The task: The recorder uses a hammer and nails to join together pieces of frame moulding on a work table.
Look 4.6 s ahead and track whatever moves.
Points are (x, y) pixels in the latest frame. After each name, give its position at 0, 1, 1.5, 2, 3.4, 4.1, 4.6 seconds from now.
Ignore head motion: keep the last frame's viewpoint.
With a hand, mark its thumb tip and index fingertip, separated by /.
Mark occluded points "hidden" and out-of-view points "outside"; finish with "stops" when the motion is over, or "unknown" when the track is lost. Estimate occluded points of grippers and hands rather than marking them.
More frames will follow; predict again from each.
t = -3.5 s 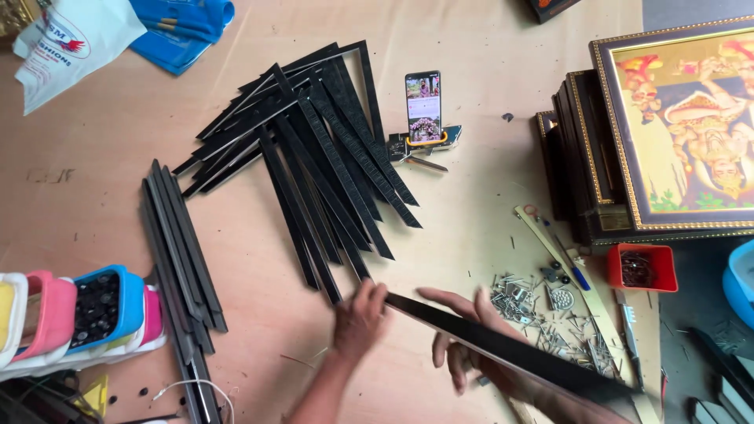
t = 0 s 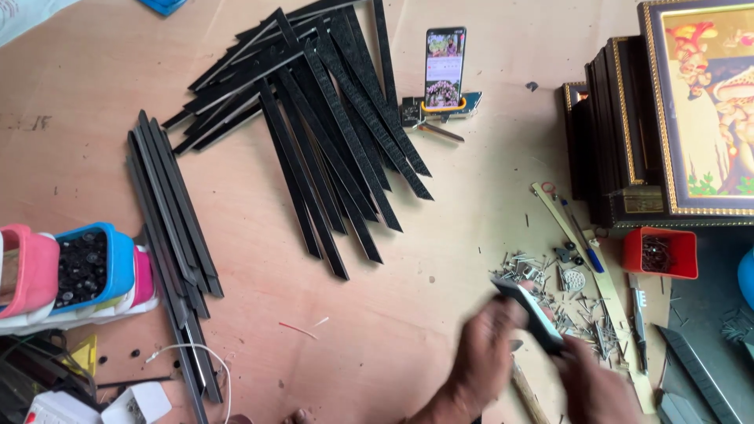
black patterned moulding strip: (528, 314) (372, 356) (381, 358) (384, 366) (391, 376) stops
black patterned moulding strip: (533, 320) outside outside (489, 421) outside stops
small metal nail: hidden hidden hidden hidden hidden (531, 319) (496, 360)
left hand: (519, 307)/(531, 293) (473, 363)/(474, 350) (479, 380)/(478, 369) (487, 387)/(484, 378) (508, 406)/(460, 404) stops
right hand: (570, 367)/(570, 345) (471, 394)/(469, 383) (474, 405)/(479, 395) (506, 373)/(494, 378) (528, 329)/(529, 324) (534, 328)/(534, 317) (510, 359)/(500, 355)

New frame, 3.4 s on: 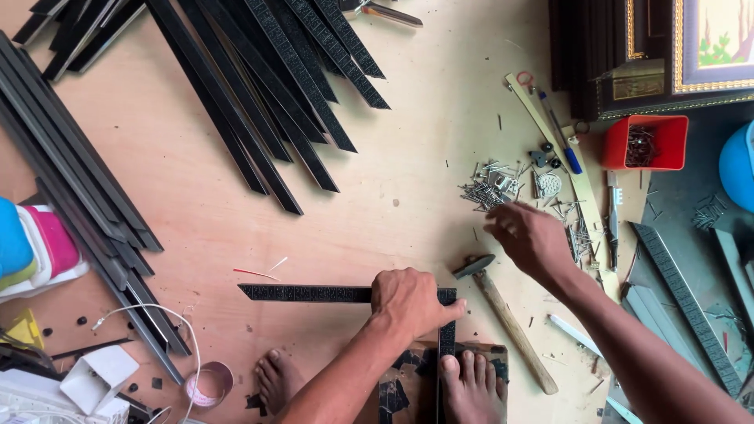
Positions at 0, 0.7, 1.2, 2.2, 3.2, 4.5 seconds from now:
wooden-handled hammer: (507, 316) (507, 316) (507, 316) (507, 316) (507, 316) (497, 243)
small metal nail: hidden (492, 217) (454, 264) (438, 280) (444, 290) hidden
right hand: (488, 227)/(490, 221) (495, 226)/(495, 214) (468, 262)/(457, 259) (440, 276)/(439, 279) (446, 295)/(445, 289) (456, 382)/(459, 372)

